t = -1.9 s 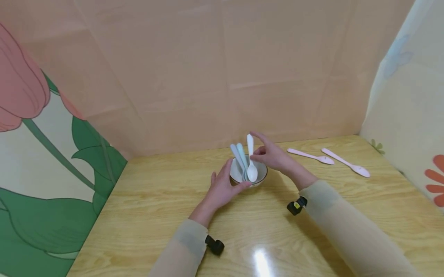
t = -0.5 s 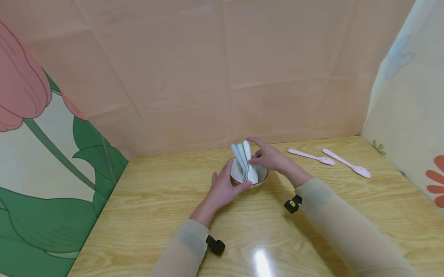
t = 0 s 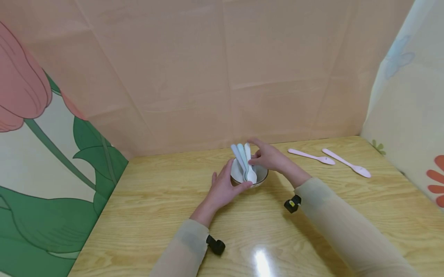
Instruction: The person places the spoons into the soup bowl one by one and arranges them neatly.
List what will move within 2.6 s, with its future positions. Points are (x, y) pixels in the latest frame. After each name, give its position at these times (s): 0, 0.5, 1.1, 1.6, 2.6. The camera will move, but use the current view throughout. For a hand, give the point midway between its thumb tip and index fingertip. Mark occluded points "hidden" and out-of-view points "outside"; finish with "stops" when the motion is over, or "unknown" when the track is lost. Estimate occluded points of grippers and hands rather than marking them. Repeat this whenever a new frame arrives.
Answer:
right hand: (256, 151) (256, 153) (257, 153) (265, 149) (294, 142)

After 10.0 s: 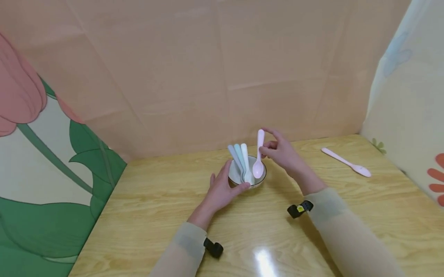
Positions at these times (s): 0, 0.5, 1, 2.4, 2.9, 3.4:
pink plastic spoon: (259, 155) (253, 160) (251, 162) stops
right hand: (269, 138) (262, 144) (260, 147) (261, 150) (264, 146) (273, 138)

